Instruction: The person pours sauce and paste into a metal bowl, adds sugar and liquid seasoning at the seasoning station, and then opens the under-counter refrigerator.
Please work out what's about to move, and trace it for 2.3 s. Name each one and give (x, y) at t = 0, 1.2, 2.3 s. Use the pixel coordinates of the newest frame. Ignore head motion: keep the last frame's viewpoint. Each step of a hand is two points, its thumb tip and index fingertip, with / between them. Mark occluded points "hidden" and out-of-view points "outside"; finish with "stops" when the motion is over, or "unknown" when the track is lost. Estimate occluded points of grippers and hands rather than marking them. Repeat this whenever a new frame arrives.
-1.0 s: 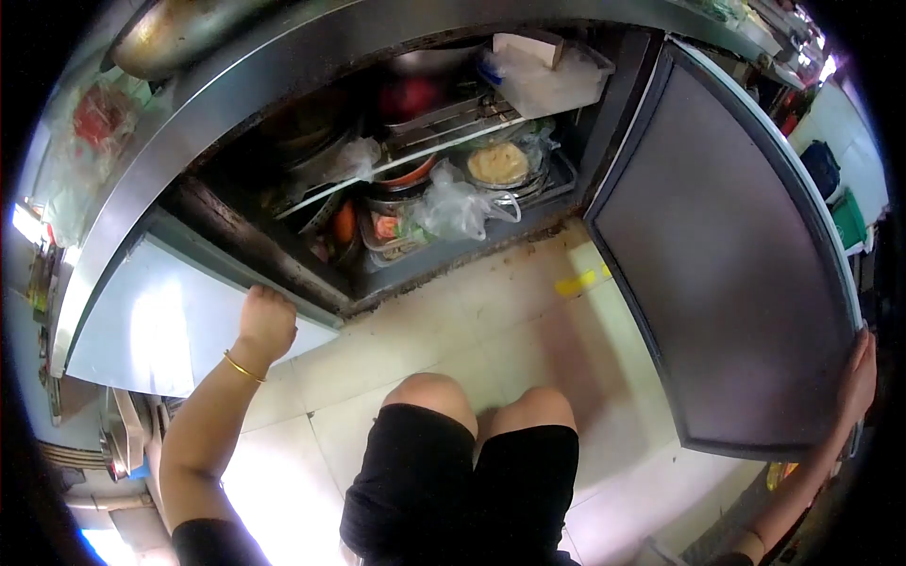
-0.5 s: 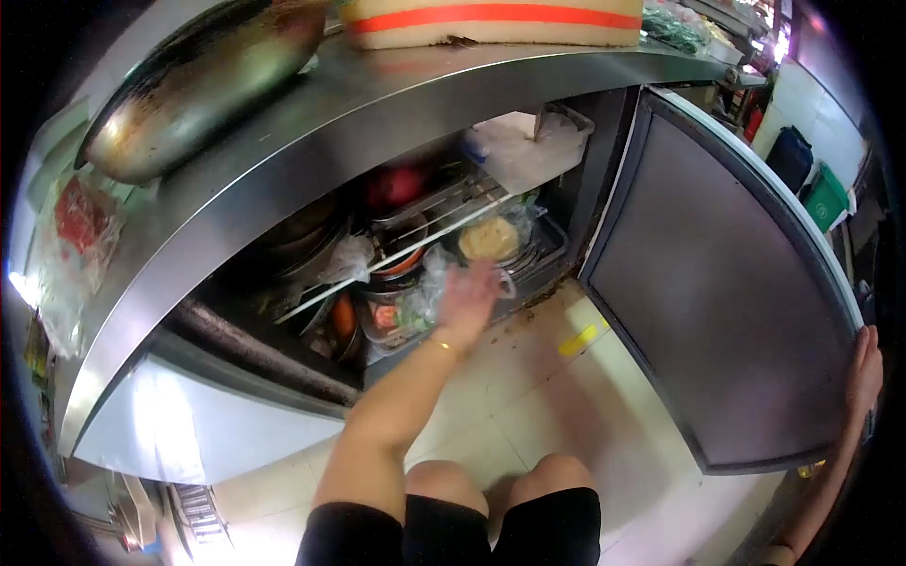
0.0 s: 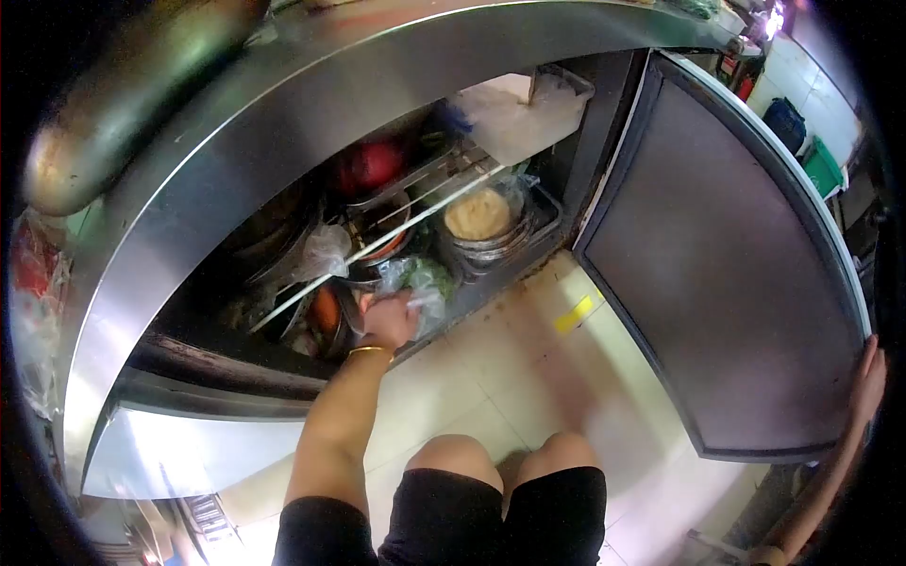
clear plastic bag of green vegetables: (420, 287) (430, 294) (412, 345)
refrigerator door with grey lining and dark gasket: (728, 269) (726, 276) (747, 299)
left hand: (414, 309)/(409, 293) (408, 315)/(409, 291) (229, 432)/(228, 429)

